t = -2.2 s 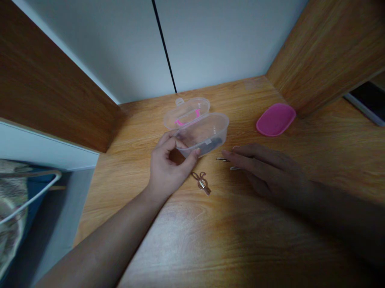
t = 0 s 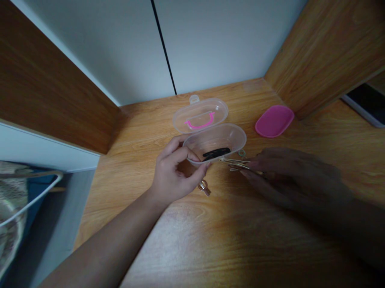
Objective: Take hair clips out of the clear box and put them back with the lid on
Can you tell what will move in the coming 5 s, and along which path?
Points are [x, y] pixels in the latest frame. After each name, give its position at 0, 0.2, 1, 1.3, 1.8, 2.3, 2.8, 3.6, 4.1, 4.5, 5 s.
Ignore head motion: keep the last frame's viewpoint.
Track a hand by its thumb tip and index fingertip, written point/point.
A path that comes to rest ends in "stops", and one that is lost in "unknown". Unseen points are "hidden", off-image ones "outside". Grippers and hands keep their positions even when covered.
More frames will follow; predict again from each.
clear plastic box with hinged lid and pink handle: [209, 134] [209, 134] [205, 131] [202, 130] [202, 130] [203, 130] [202, 130] [202, 130] [202, 130] [202, 130] [218, 140]
beige hair clip: [236, 169] [236, 169] [236, 169] [236, 169] [236, 169] [236, 169] [236, 169] [236, 169] [237, 162] [232, 161] [250, 176]
beige hair clip: hidden hidden hidden hidden hidden hidden hidden [237, 151] [234, 156] [245, 171] [268, 203]
left hand: [208, 164]/[199, 164] [208, 164]/[199, 165] [206, 159]/[196, 162] [204, 157]/[193, 161] [203, 157]/[192, 160] [203, 156]/[192, 160] [202, 156]/[193, 160] [202, 156]/[192, 160] [202, 156]/[192, 160] [203, 156]/[192, 160] [211, 174]/[204, 173]

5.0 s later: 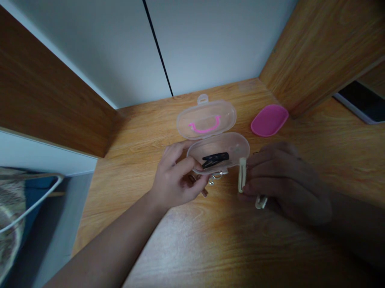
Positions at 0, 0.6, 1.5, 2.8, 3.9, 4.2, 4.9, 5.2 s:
clear plastic box with hinged lid and pink handle: [214, 141] [220, 146] [218, 145] [192, 127] stops
silver rabbit hair clip: [216, 175] hidden hidden hidden [214, 173] [214, 173] [212, 170] [215, 190]
rose gold rabbit hair clip: [202, 189] hidden hidden [212, 192] [215, 193] stops
beige hair clip: [242, 175] [221, 170] [214, 170] hidden hidden hidden hidden hidden
beige hair clip: [261, 201] [244, 182] [224, 174] hidden hidden hidden hidden hidden
left hand: [208, 174]/[200, 173] [211, 184]/[206, 181] [212, 181]/[204, 179] [194, 152]/[184, 157] stops
right hand: [246, 188]/[237, 192] [230, 177]/[223, 173] [234, 172]/[223, 169] [226, 201]/[212, 197] [223, 172]/[216, 169] [223, 171]/[218, 169] [227, 172]/[221, 170] [225, 189]/[217, 187]

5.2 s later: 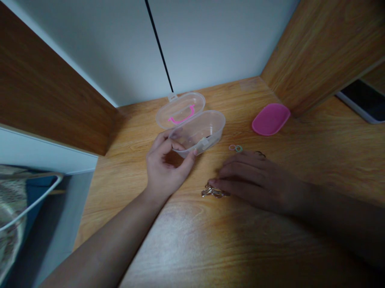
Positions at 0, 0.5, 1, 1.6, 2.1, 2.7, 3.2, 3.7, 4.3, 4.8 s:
clear plastic box with hinged lid and pink handle: [193, 125] [193, 125] [193, 125] [193, 125] [193, 125] [194, 125] [194, 125] [195, 125] [197, 125] [214, 137]
silver rabbit hair clip: [215, 188] [209, 190] hidden hidden hidden hidden hidden [215, 185] [217, 184] [223, 172]
rose gold rabbit hair clip: [215, 193] [214, 209] [211, 203] [212, 199] [212, 198] [210, 196] [209, 195] [209, 195] [213, 196] [216, 181]
left hand: [195, 151]/[185, 155] [195, 151]/[185, 156] [195, 151]/[185, 155] [195, 151]/[185, 155] [196, 150]/[185, 155] [196, 151]/[185, 155] [196, 151]/[185, 156] [197, 151]/[186, 156] [197, 152]/[187, 157] [208, 172]/[200, 170]
right hand: [225, 187]/[217, 185] [219, 204]/[214, 206] [221, 197]/[212, 198] [224, 195]/[216, 198] [219, 198]/[220, 196] [217, 194]/[213, 197] [218, 193]/[214, 197] [222, 197]/[216, 200] [230, 200]/[220, 200] unknown

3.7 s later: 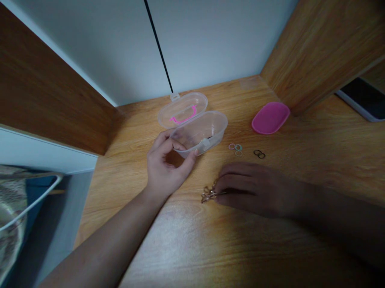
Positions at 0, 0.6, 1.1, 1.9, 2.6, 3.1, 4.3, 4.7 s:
clear plastic box with hinged lid and pink handle: [195, 125] [196, 125] [213, 137] [216, 138] [202, 130] [193, 127] [197, 128] [201, 128]
pink oval inner lid: [271, 118] [271, 118] [271, 118] [271, 118] [271, 118] [271, 118] [262, 109] [221, 128]
silver rabbit hair clip: [215, 185] [217, 183] [223, 172] [233, 154] [208, 143] hidden hidden hidden
rose gold rabbit hair clip: [209, 194] [213, 195] [216, 181] [221, 160] [201, 147] hidden hidden hidden
left hand: [196, 151]/[185, 155] [197, 152]/[187, 156] [208, 171]/[200, 169] [210, 175]/[203, 173] [200, 160]/[192, 158] [195, 150]/[185, 152] [194, 150]/[187, 142] [196, 152]/[180, 124]
right hand: [222, 196]/[216, 200] [230, 200]/[220, 199] unknown

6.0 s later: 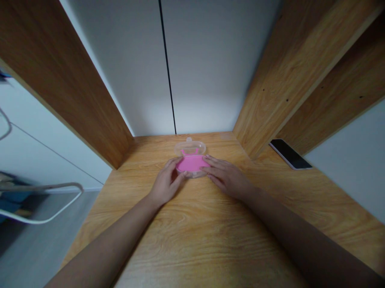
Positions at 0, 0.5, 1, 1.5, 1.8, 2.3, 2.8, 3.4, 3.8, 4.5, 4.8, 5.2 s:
small green hair elastic: [214, 175] [214, 175] [214, 175] [214, 175] [214, 175] [214, 175] [215, 172] [218, 170] [217, 172] [211, 168] [206, 168] hidden
left hand: [185, 173]/[185, 158] [184, 171]/[185, 156] [179, 167]/[184, 158] [178, 167]/[182, 158] [174, 167]/[179, 157] [175, 166]/[177, 157] [175, 167]/[177, 157] [174, 166]/[177, 157] [174, 167]/[177, 157] [179, 170]/[183, 160] stops
right hand: [211, 175]/[200, 169] [211, 178]/[197, 168] [211, 177]/[198, 170] [221, 170]/[210, 163] [220, 172]/[217, 170] [217, 175]/[216, 175] [218, 171]/[218, 172] [220, 168]/[218, 169] [220, 171]/[219, 172] [213, 169]/[207, 168] [211, 170]/[205, 168] [212, 174]/[205, 168]

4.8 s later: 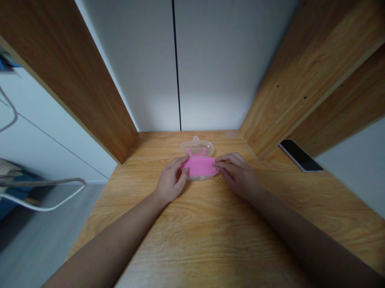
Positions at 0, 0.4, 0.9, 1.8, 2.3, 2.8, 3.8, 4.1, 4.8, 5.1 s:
small pink hair elastic: [217, 173] [217, 173] [217, 173] [217, 173] [217, 173] [217, 173] [217, 173] [217, 173] [218, 174] [222, 181]
right hand: [219, 168]/[212, 167] [220, 173]/[213, 166] [217, 181]/[210, 172] [225, 172]/[225, 171] [224, 174]/[222, 173] [224, 176]/[220, 177] [224, 181]/[221, 179] stops

